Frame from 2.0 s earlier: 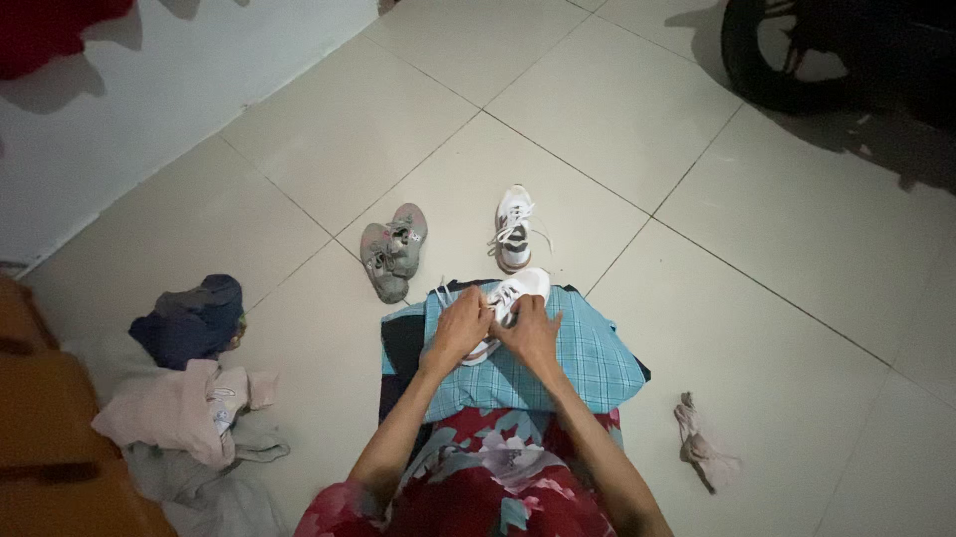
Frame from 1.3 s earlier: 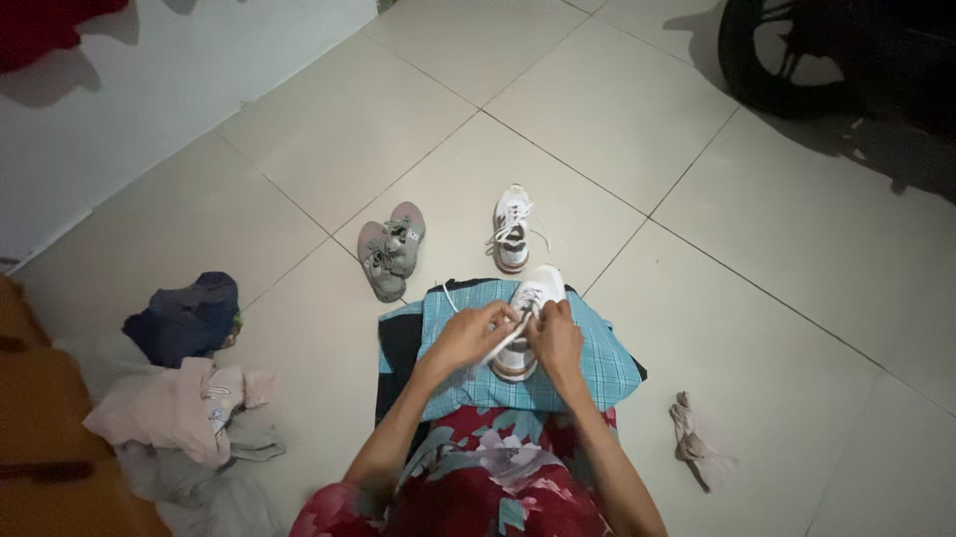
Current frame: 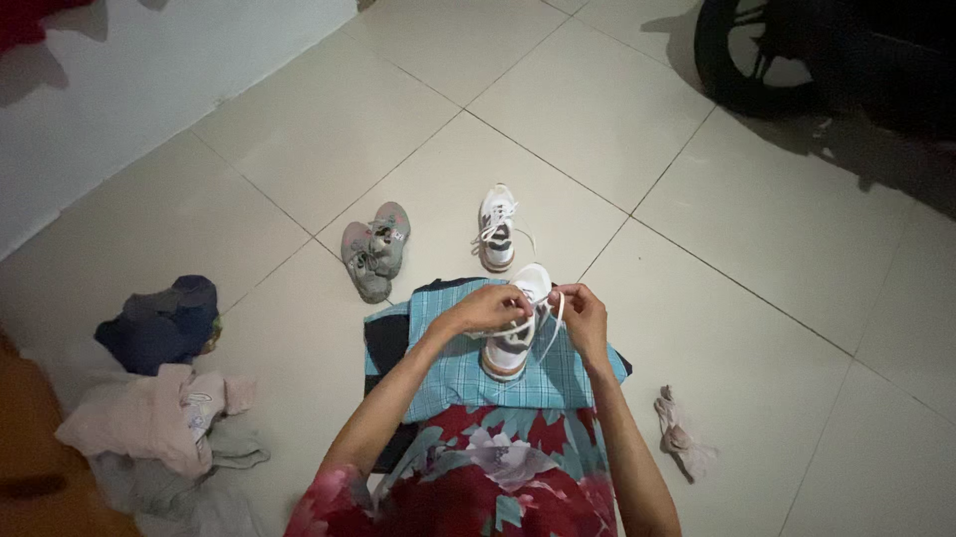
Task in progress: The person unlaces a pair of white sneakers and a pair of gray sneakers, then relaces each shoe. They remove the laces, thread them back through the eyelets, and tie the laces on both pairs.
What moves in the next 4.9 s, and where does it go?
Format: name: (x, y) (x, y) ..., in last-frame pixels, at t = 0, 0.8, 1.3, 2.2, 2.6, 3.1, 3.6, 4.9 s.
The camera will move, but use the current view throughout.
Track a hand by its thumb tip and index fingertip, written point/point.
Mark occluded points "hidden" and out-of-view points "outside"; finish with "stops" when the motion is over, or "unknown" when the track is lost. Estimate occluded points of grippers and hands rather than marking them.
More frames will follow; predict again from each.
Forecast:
left hand: (522, 316)/(525, 315) (515, 301)/(518, 287) (515, 301)/(519, 294) (515, 291)/(520, 286) (495, 242)/(498, 234) (532, 261)/(534, 235) (503, 330)/(498, 313) (519, 285)/(520, 281)
right hand: (553, 296)/(554, 294) (524, 313)/(531, 303) (523, 306)/(532, 298) (563, 335)/(566, 337) (579, 365)/(581, 371) (504, 351)/(495, 342) (530, 305)/(522, 296) (537, 301)/(538, 285)

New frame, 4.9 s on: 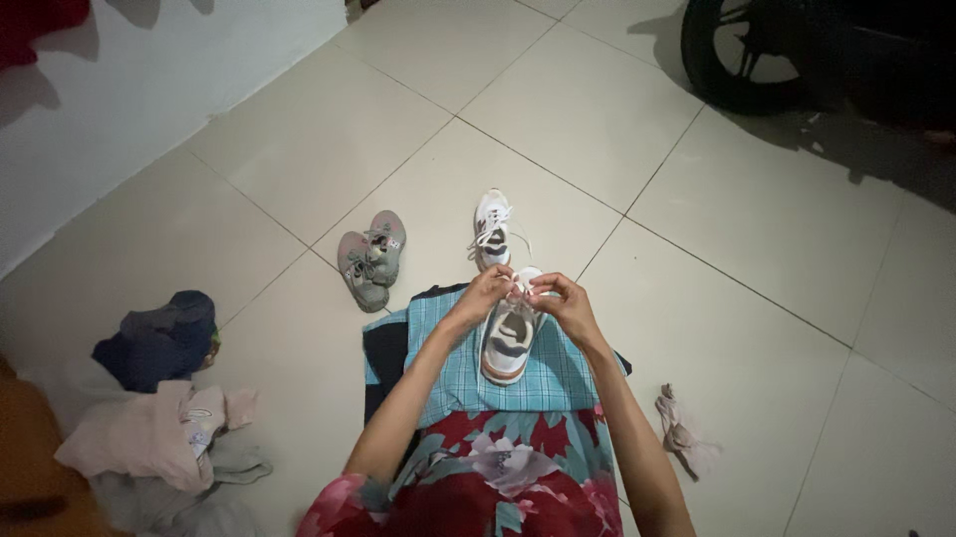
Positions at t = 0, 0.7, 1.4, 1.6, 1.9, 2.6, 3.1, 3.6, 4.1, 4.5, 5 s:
white sneaker: (512, 327) (513, 327) (512, 326) (513, 327) (512, 326) (512, 325) (512, 325) (515, 323) (510, 323) (522, 314) (559, 216)
left hand: (513, 284)/(515, 280) (508, 282)/(513, 281) (514, 283)/(517, 284) (516, 296)/(516, 297) (514, 306)/(511, 295) (512, 308)/(512, 298) (490, 330)/(481, 329) (492, 337)/(486, 336) (480, 329)/(479, 325) (493, 322)/(496, 317) (505, 261)/(506, 246)
right hand: (532, 299)/(532, 284) (531, 299)/(532, 287) (535, 309)/(528, 307) (527, 300)/(521, 295) (527, 294)/(529, 290) (528, 300)/(519, 296) (536, 293)/(533, 290) (549, 298)/(548, 300) (537, 314)/(539, 308) (514, 358)/(521, 337) (558, 254)/(559, 252)

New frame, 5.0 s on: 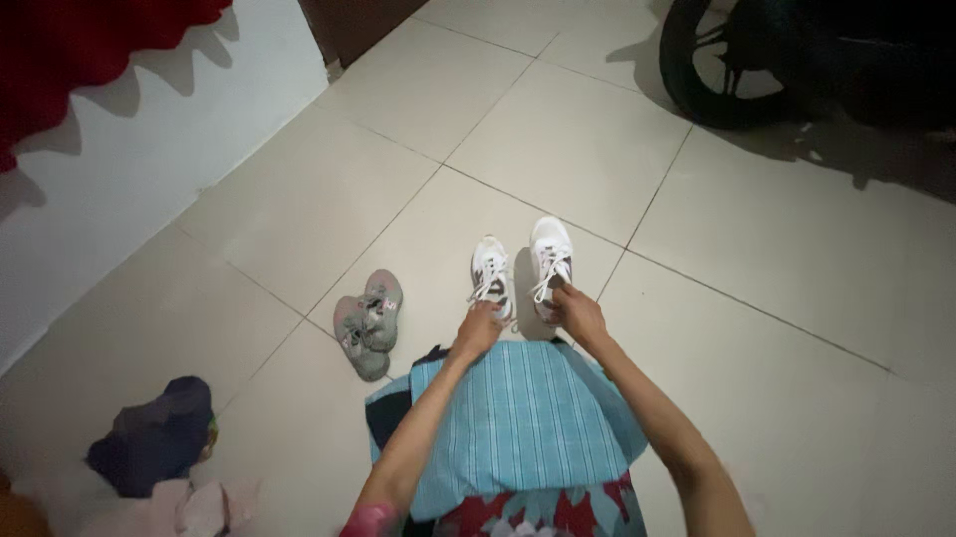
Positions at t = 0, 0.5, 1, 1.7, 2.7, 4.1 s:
white sneaker: (551, 268) (551, 267) (522, 267) (516, 256) (528, 259) (528, 259)
gray sneaker with pink accents: (381, 309) (381, 309) (381, 309) (381, 309) (386, 303) (552, 397)
gray sneaker with pink accents: (358, 339) (358, 339) (358, 339) (358, 339) (353, 328) (505, 407)
left hand: (501, 319)/(500, 303) (501, 300)/(493, 278) (505, 304)/(507, 288) (507, 299)/(511, 284) (366, 343)/(358, 338) (520, 468)/(511, 443)
right hand: (556, 309)/(557, 306) (556, 300)/(558, 295) (540, 289)/(532, 276) (527, 263)/(528, 265) (377, 336)/(369, 311) (549, 453)/(552, 440)

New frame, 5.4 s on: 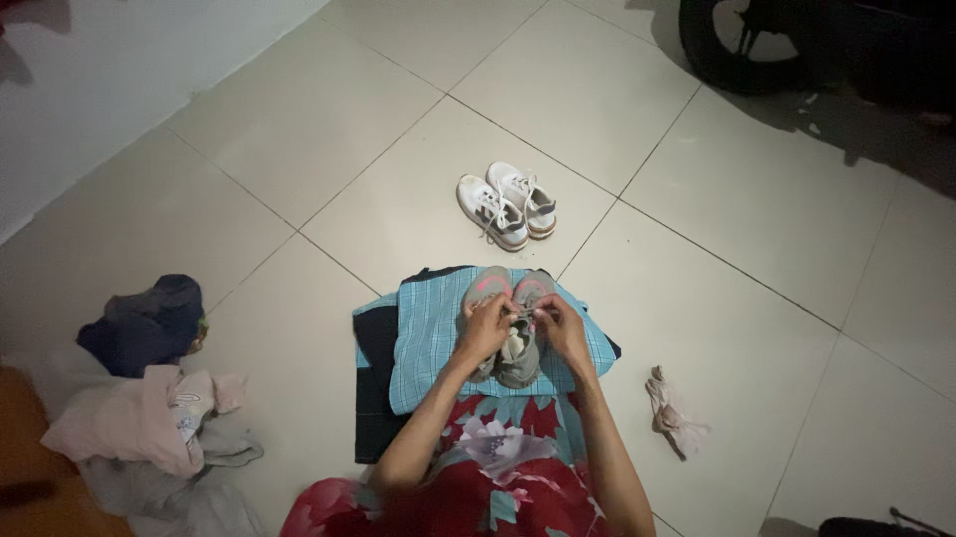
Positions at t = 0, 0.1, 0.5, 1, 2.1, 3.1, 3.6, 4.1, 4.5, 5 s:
gray sneaker with pink accents: (484, 306) (484, 306) (484, 306) (484, 306) (484, 306) (489, 323) (445, 254) (438, 268) (431, 268) (431, 268)
left hand: (515, 317)/(514, 311) (516, 317)/(515, 311) (528, 321)/(521, 299) (526, 320)/(521, 300) (517, 311)/(523, 314) (483, 335)/(475, 315) (431, 260)/(425, 252) (427, 257)/(418, 256) (519, 285)/(516, 282) (525, 301)/(530, 297)
right hand: (538, 311)/(537, 308) (540, 306)/(539, 304) (542, 310)/(543, 294) (546, 306)/(550, 298) (542, 307)/(542, 300) (572, 296)/(567, 297) (558, 299)/(558, 294) (557, 317)/(558, 303) (570, 298)/(571, 287) (552, 317)/(548, 302)

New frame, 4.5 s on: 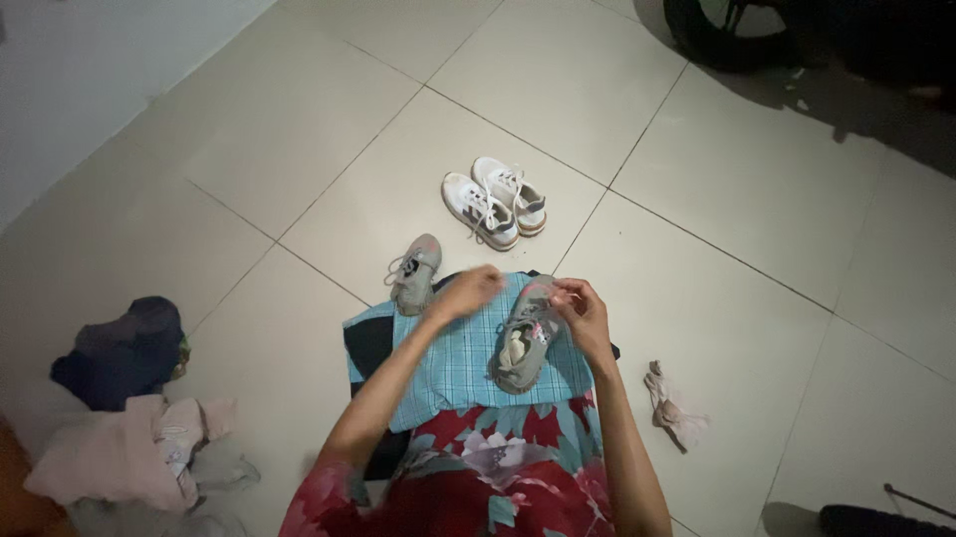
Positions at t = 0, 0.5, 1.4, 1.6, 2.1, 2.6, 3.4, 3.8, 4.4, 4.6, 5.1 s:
gray sneaker with pink accents: (527, 334) (513, 333) (499, 328) stops
left hand: (502, 286)/(500, 283) (509, 303)/(514, 298) (494, 329)/(486, 300) (494, 333)/(489, 315) (492, 323)/(487, 315) (491, 320)/(488, 301) (449, 291)/(454, 293) (457, 298)/(452, 275) (452, 280)/(458, 274) (444, 271)/(448, 264) (475, 302)/(472, 287)
right hand: (555, 299)/(555, 287) (538, 317)/(533, 302) (525, 305)/(519, 298) (539, 287)/(536, 280) (589, 265)/(600, 245) (505, 309)/(508, 309) (592, 270)/(583, 268) (529, 301)/(541, 275) (505, 343)/(505, 335) (500, 353)/(499, 340) (506, 310)/(503, 300)

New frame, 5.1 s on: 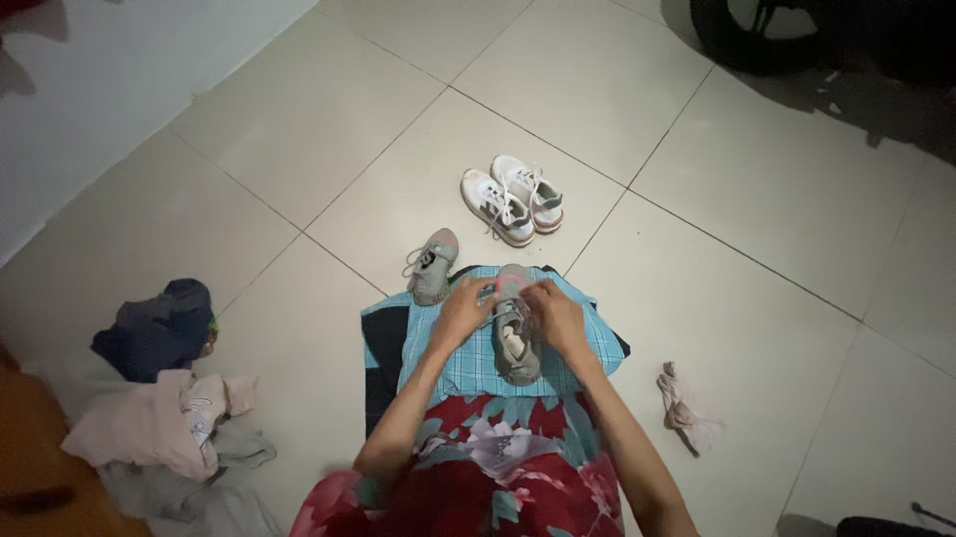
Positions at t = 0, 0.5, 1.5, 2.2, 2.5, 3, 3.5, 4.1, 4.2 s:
gray sneaker with pink accents: (515, 324) (517, 327) (518, 329) (511, 309) (506, 300) (502, 325) stops
left hand: (498, 297)/(496, 282) (508, 305)/(504, 299) (444, 267)/(427, 257) (493, 304)/(493, 291) (478, 285)/(485, 277) (489, 299)/(485, 283) (501, 333)/(495, 330) (504, 330)/(502, 322) (504, 328)/(502, 323)
right hand: (528, 306)/(526, 296) (526, 313)/(517, 301) (529, 308)/(529, 299) (520, 328)/(534, 319) (506, 328)/(519, 329) (513, 317)/(513, 311) (528, 307)/(525, 300) (520, 321)/(518, 311) (521, 314)/(522, 309)

